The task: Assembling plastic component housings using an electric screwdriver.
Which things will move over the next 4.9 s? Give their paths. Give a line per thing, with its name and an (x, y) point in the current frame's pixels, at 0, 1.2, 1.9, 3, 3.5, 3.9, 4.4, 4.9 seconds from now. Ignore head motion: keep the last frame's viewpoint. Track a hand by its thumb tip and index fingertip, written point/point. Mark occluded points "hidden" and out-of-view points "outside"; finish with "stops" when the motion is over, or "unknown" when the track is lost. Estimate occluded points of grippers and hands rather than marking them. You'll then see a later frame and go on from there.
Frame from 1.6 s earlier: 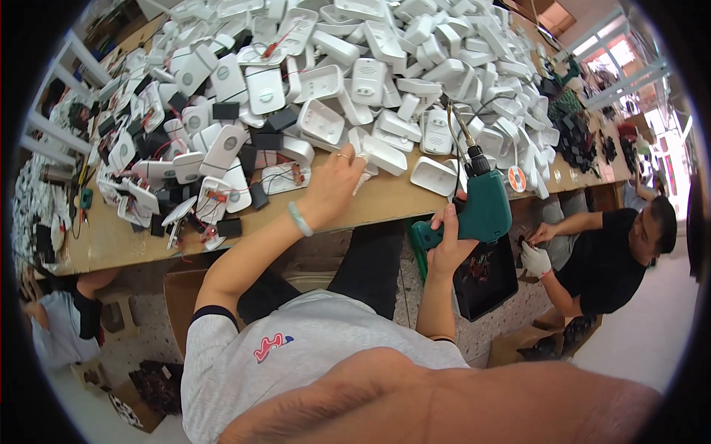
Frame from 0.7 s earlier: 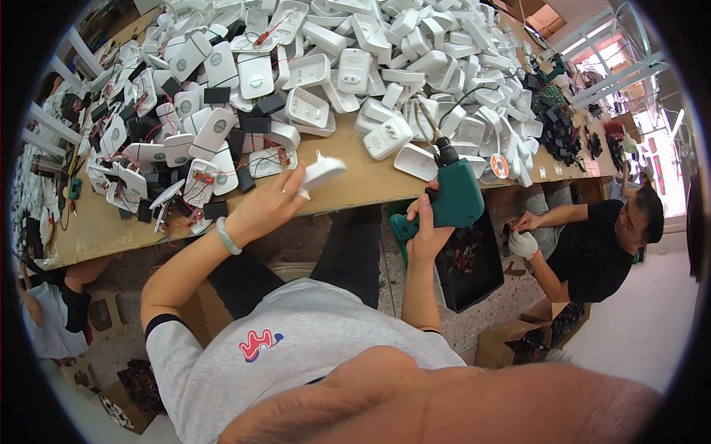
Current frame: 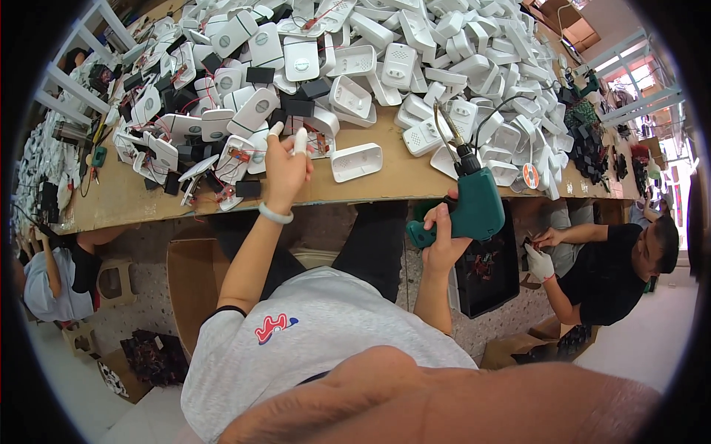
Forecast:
green electric gun-shaped tool: (475, 203) (453, 203) (446, 200) (424, 223) (528, 201) (556, 237) (429, 221) (421, 208)
white plastic housing shell: (357, 162) (357, 162) (369, 151) (369, 149) (380, 147) stops
white cover with wired circuit board: (313, 144) (322, 172) (307, 166) (307, 161) (339, 181) (323, 167) (320, 163) (318, 163)
left hand: (303, 145)/(292, 131) (327, 163)/(335, 149) (352, 178)/(357, 171) (354, 169)/(352, 158) (353, 172)/(364, 158) (373, 170)/(374, 162) (372, 162)/(371, 155) (370, 151)/(369, 146)
right hand: (442, 206)/(457, 191) (420, 205)/(436, 189) (416, 204)/(429, 190) (402, 228)/(407, 225) (502, 198)/(508, 187) (519, 231)/(529, 220) (410, 227)/(419, 215) (403, 214)/(409, 205)

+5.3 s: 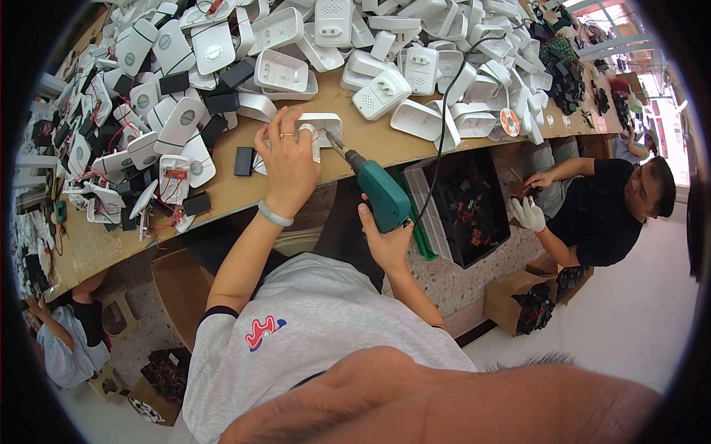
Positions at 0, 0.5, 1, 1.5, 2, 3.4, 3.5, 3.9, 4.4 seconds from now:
green electric gun-shaped tool: (383, 194) (384, 193) (382, 195) (379, 193) (379, 194) (376, 195) (375, 196) (379, 199) (412, 205)
right hand: (362, 207)/(369, 194) (364, 205)/(370, 194) (362, 206)/(369, 194) (360, 204)/(366, 198) (359, 206)/(366, 199) (359, 205)/(365, 206) (358, 207)/(365, 206) (361, 210)/(370, 206) (385, 215)/(395, 198)

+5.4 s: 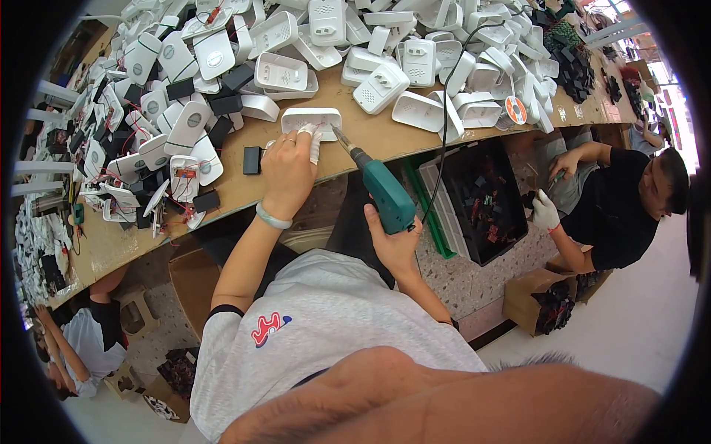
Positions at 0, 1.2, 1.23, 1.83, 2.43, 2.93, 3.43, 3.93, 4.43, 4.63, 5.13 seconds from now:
green electric gun-shaped tool: (388, 195) (376, 181) (376, 181) (375, 179) (376, 180) (380, 181) (380, 179) (377, 179) (391, 193) (415, 192) (428, 189)
left hand: (313, 142)/(307, 138) (313, 130)/(313, 119) stops
right hand: (368, 206)/(377, 202) (359, 191)/(370, 188) (359, 191)/(370, 188) (358, 190)/(369, 188) (359, 191)/(369, 191) (362, 192)/(370, 189) (360, 190)/(369, 189) (359, 191)/(369, 191) (368, 204)/(377, 191) (385, 202)/(394, 185) (400, 195)/(408, 182)

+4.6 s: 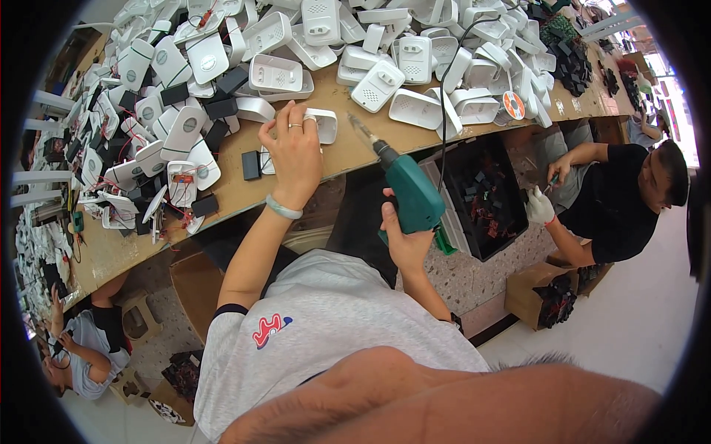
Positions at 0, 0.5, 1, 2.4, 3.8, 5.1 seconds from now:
green electric gun-shaped tool: (413, 193) (426, 190) (427, 206) (403, 194) (415, 236) (357, 216)
white plastic housing shell: (317, 124) (318, 125) (280, 199) hidden hidden hidden
white cover with wired circuit board: (267, 162) (271, 165) (280, 233) hidden hidden hidden
white cover with wired circuit board: hidden hidden hidden hidden (90, 191) (223, 186)
left hand: (308, 133)/(309, 125) (312, 140)/(312, 127) (267, 214)/(262, 207) (229, 183)/(206, 164) (54, 178)/(56, 168) (266, 173)/(259, 170)
right hand: (383, 204)/(392, 186) (399, 196)/(406, 183) (395, 210)/(398, 198) (359, 204)/(368, 186) (375, 243)/(383, 222) (340, 232)/(350, 223)

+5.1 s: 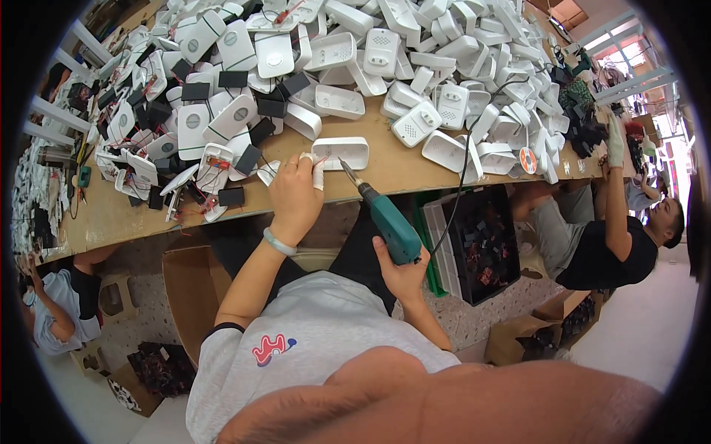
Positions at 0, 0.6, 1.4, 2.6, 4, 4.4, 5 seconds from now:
green electric gun-shaped tool: (394, 228) (383, 212) (375, 203) (379, 202) (410, 223) (394, 219) (414, 221)
white cover with wired circuit board: (271, 173) (275, 173) (273, 173) (271, 178) (275, 179) (273, 179) (289, 173)
left hand: (316, 172)/(310, 167) (321, 159)/(316, 154) (318, 156)/(313, 150) (313, 163)/(312, 153) (314, 170)/(317, 155) (316, 168)/(315, 154) (321, 195)/(317, 173)
right hand: (376, 239)/(387, 232) (369, 223)/(379, 216) (362, 212)/(372, 207) (364, 214)/(373, 210) (386, 235)/(395, 219) (376, 231)/(384, 220) (388, 230)/(394, 218)

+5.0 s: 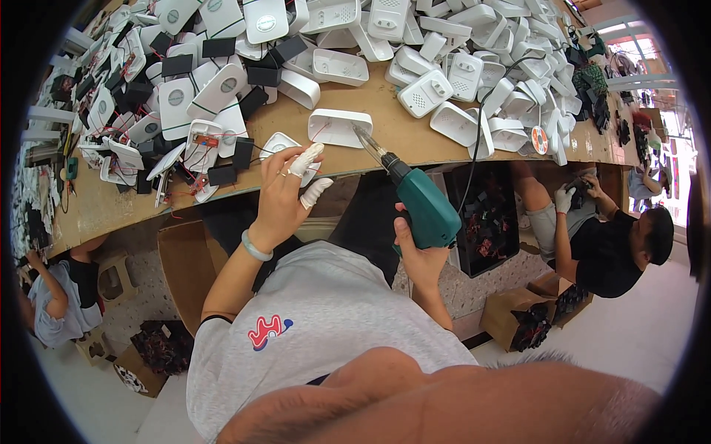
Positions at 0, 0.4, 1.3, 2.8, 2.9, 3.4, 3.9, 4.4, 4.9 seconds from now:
green electric gun-shaped tool: (427, 208) (416, 210) (392, 190) (389, 180) (389, 179) (422, 200) (441, 204) (457, 207) (474, 223)
white plastic housing shell: (340, 128) (340, 128) (346, 125) (342, 124) (342, 123) (344, 126) (344, 126) (340, 134) (251, 251)
white cover with wired circuit board: (284, 153) (270, 154) (273, 153) (270, 149) (270, 148) (272, 150) (272, 150) (271, 150) (226, 263)
left hand: (322, 177)/(318, 153) (318, 153)/(319, 141) (326, 128)/(321, 120) (318, 131)/(317, 121) (318, 130)/(317, 120) (319, 132)/(318, 122) (321, 131)/(319, 123) (318, 133)/(312, 129) (230, 262)/(229, 241)
right hand: (398, 218)/(405, 203) (389, 223)/(400, 207) (375, 201)/(387, 195) (371, 192)/(383, 189) (373, 192)/(385, 188) (395, 213)/(403, 202) (410, 214)/(418, 199) (425, 211)/(432, 198) (438, 222)/(450, 208)

